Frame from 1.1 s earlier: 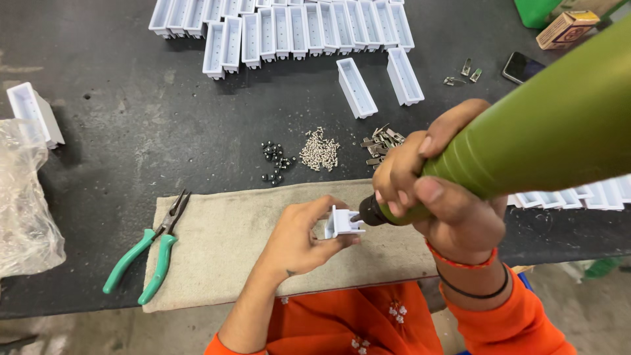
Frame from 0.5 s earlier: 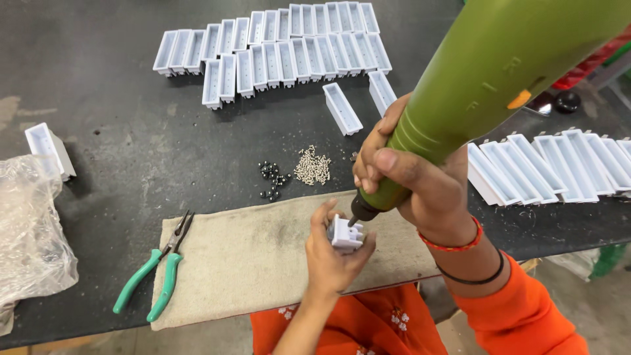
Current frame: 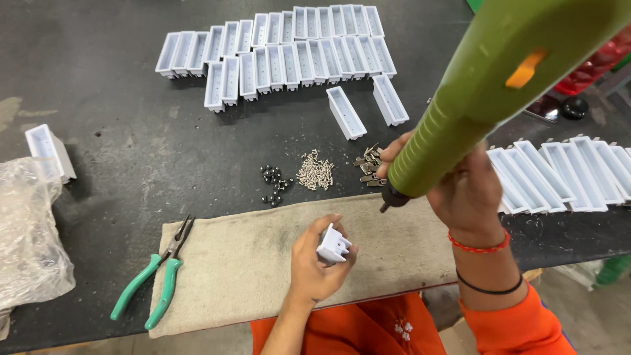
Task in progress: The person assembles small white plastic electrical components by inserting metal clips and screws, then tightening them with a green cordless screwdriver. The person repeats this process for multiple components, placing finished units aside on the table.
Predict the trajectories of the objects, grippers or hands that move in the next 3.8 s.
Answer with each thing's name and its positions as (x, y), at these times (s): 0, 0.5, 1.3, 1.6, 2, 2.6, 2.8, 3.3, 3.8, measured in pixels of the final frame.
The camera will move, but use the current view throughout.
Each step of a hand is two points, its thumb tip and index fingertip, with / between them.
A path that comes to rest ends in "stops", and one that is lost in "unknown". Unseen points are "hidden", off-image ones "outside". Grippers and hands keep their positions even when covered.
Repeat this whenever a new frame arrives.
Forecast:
green electric screwdriver: (483, 84) (373, 64) stops
white plastic housing: (333, 246) (337, 247) (337, 250) (350, 240) (353, 235) (352, 233) (349, 238) (341, 248) (336, 249)
metal clip: hidden hidden hidden hidden (394, 172) (382, 219) (383, 217) (365, 245) (350, 250)
left hand: (354, 247)/(339, 215) (358, 248)/(340, 222) (358, 250)/(337, 226) (369, 242)/(346, 217) (374, 238)/(349, 213) (374, 239)/(348, 212) (376, 243)/(348, 214) (362, 256)/(342, 224) (354, 261)/(339, 226)
right hand: (474, 151)/(417, 145) (344, 167)/(337, 166) (390, 173)/(388, 166) (392, 181)/(401, 174) (397, 184)/(402, 176) (389, 229)/(389, 217) (388, 227)/(389, 212) (369, 262)/(377, 238) (350, 266)/(358, 244)

